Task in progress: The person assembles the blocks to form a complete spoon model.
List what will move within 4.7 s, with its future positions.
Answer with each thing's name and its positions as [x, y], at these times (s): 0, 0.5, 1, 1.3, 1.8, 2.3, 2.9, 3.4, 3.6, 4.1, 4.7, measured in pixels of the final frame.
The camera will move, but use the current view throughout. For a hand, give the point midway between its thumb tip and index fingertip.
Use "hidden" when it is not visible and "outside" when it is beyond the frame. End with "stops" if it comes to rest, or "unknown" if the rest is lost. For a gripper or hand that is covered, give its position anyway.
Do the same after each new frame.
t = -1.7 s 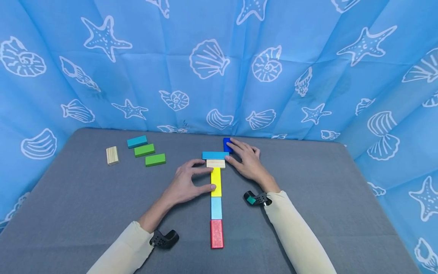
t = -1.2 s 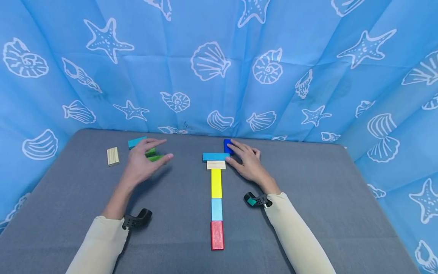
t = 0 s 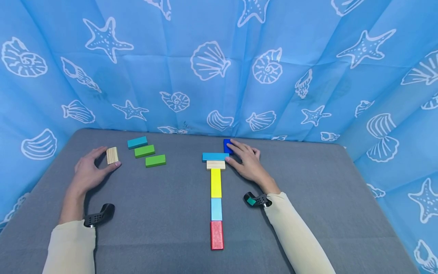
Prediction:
natural wood block: [112, 155] [121, 146] [168, 147] [191, 144] [202, 145] [202, 145] [203, 146] stops
left hand: [115, 154] [126, 146] [173, 146] [195, 144] [206, 144] [206, 143] [206, 144] [206, 146] [206, 146] [189, 143] [164, 156]

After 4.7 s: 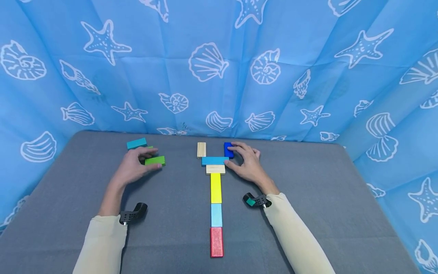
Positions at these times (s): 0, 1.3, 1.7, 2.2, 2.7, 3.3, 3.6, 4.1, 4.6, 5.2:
green block: [155, 161] [162, 157] [191, 153] [214, 151] stops
left hand: [163, 157] [163, 159] [192, 154] [214, 150] [217, 151] [217, 151] [212, 150] [174, 145] [149, 146] [147, 150]

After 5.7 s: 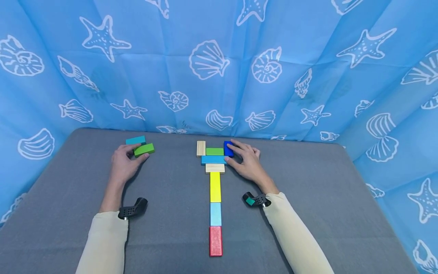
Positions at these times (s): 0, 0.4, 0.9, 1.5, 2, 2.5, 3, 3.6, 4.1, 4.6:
green block: [144, 149] [143, 149] [144, 149] [152, 147] [178, 142] [205, 137] [214, 141] [215, 145] stops
left hand: [146, 149] [146, 149] [148, 150] [155, 147] [183, 142] [210, 138] [219, 140] [219, 143] [214, 140] [183, 137]

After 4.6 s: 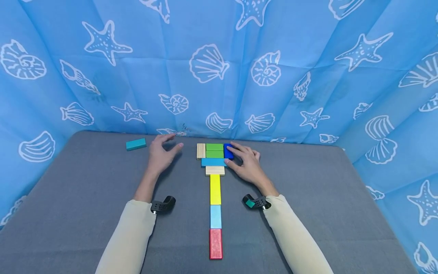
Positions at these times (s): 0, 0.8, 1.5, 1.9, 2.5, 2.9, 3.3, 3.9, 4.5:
teal block: [136, 145] [136, 144] [137, 144] [138, 145] [140, 146] [144, 143] [168, 139] [209, 137] [215, 140]
left hand: [183, 139] [139, 138] [137, 144] [138, 146] [139, 147] [145, 143] [170, 139] [211, 136] [217, 136]

